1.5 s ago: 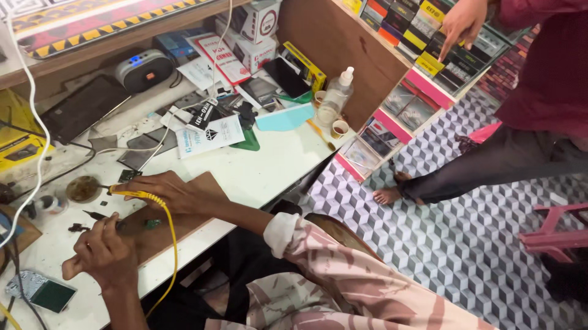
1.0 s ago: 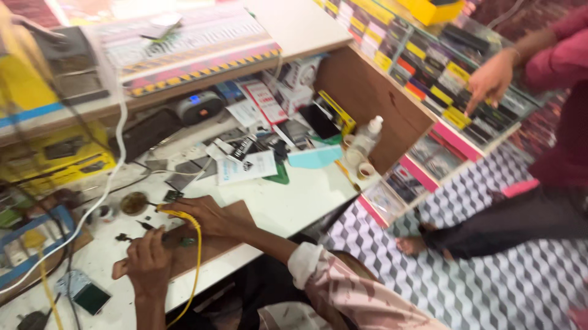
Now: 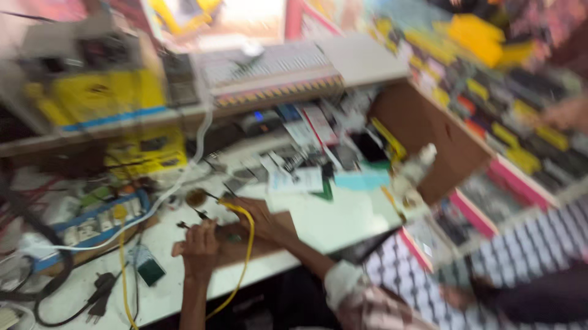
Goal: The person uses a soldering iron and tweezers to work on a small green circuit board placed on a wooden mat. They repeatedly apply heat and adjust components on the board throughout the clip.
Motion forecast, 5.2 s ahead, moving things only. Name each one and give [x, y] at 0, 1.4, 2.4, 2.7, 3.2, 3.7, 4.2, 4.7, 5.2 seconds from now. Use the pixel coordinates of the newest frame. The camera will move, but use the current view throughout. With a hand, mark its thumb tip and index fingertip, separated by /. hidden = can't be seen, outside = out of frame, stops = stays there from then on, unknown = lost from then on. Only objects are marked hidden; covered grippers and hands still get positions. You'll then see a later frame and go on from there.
yellow soldering iron: [226, 204] [293, 213] [252, 214] [244, 202] [242, 203] [254, 221] [240, 196] [222, 196] [228, 191]
black and green precision screwdriver: [204, 217] hidden hidden [356, 277] [274, 244] [349, 303] [181, 231] [205, 218] [190, 223]
left hand: [208, 233]/[210, 225] [215, 245]/[220, 233] [231, 233]/[232, 226] [310, 248]/[316, 241] [297, 267]/[302, 261] [347, 304]/[365, 294] [201, 235]/[205, 228] [218, 224]/[225, 217] [201, 222]/[203, 214]
right hand: [237, 217]/[228, 199] [294, 222]/[296, 215] [257, 231]/[252, 215] [260, 241]/[257, 226] [262, 238]/[259, 224] [263, 236]/[259, 224] [246, 210]/[239, 196] [226, 197]/[221, 190] [230, 193]/[227, 188]

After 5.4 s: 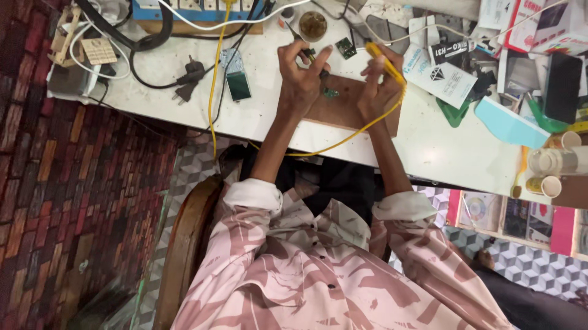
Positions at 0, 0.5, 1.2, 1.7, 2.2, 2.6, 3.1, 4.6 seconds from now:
yellow soldering iron: [375, 51] [379, 59] [345, 56] [342, 56] [350, 62] [352, 62] [351, 60] [407, 97]
black and green precision screwdriver: [306, 51] [299, 55] [303, 59] [297, 58] [297, 60] [303, 60] [306, 58] [299, 42]
left hand: [318, 61]/[331, 47] [309, 57]/[317, 47] [306, 65]/[322, 54] [299, 68]/[313, 51] [301, 64]/[309, 59] [304, 71]/[318, 59] [307, 69]/[318, 59] [304, 44]/[311, 41]
right hand: [379, 53]/[376, 43] [378, 60]/[373, 56] [346, 62]/[346, 49] [346, 64]/[346, 51] [350, 73]/[347, 55] [350, 79]/[349, 58] [339, 79]/[346, 55] [430, 114]/[417, 99]

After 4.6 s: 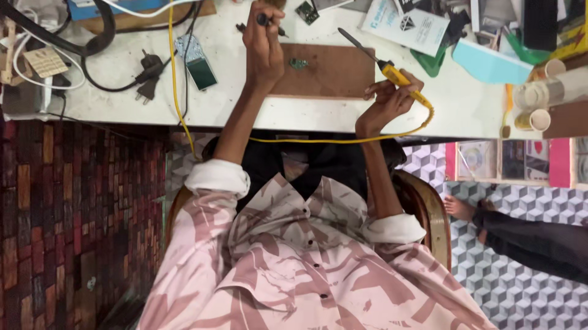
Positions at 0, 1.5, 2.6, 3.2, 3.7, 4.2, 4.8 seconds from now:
yellow soldering iron: [390, 71] hidden outside [585, 80] [350, 62] [363, 76] [370, 66]
black and green precision screwdriver: [264, 19] hidden outside outside [309, 183] [295, 54] [293, 57]
left hand: [269, 21]/[278, 17] [283, 54]/[283, 58] outside outside [334, 169]/[340, 172] [292, 45]/[299, 50] [284, 49]/[290, 53]

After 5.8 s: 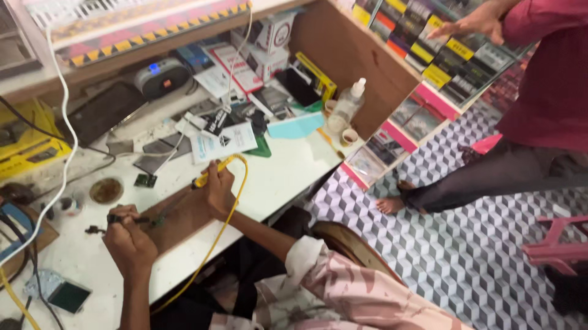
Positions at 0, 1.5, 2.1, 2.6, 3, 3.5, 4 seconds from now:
yellow soldering iron: [201, 181] [206, 186] [208, 192] [210, 195] [214, 191] [214, 188] [209, 187]
black and green precision screwdriver: [129, 219] [87, 250] [85, 241] [101, 232] [125, 213] [119, 214] [106, 237]
left hand: [126, 214]/[135, 218] [91, 243]/[98, 242] [78, 238]/[89, 233] [89, 230]/[103, 231] [117, 210]/[126, 213] [108, 213]/[117, 213] [97, 238]/[110, 235]
right hand: [213, 163]/[203, 175] [216, 167]/[209, 179] [215, 171]/[210, 184] [220, 174]/[213, 187] [225, 173]/[218, 184] [231, 171]/[221, 181] [225, 168]/[213, 180]

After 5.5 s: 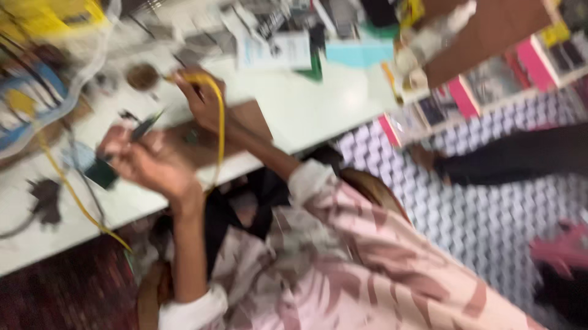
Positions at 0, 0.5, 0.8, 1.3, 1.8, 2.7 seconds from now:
yellow soldering iron: [182, 78] [183, 73] [182, 72] [173, 60] [172, 73] [172, 66]
black and green precision screwdriver: [140, 131] [505, 255] [224, 175] [208, 202] [198, 202] [105, 167]
left hand: [134, 141]/[143, 135] [309, 166]/[327, 167] [183, 178]/[196, 179] [166, 211]/[178, 210] [159, 199]/[179, 198] [78, 167]/[101, 159]
right hand: [179, 76]/[176, 74] [176, 64]/[172, 59] [180, 70]/[175, 65] [171, 66]/[167, 61] [169, 72]/[164, 64] [173, 61]/[168, 60]

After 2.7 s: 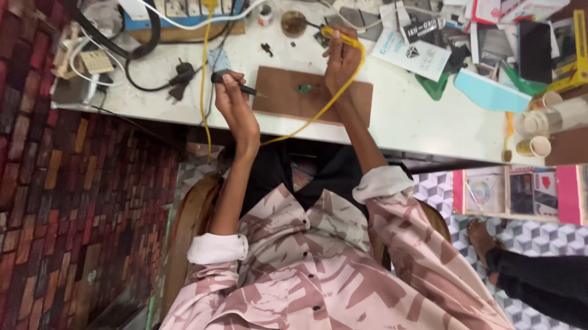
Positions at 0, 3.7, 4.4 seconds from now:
black and green precision screwdriver: [239, 86] hidden [286, 50]
left hand: [223, 76]/[239, 78] [288, 57]/[294, 59] [286, 51]/[294, 59]
right hand: [336, 29]/[331, 26] [370, 46]/[376, 38] [337, 39]/[331, 35]

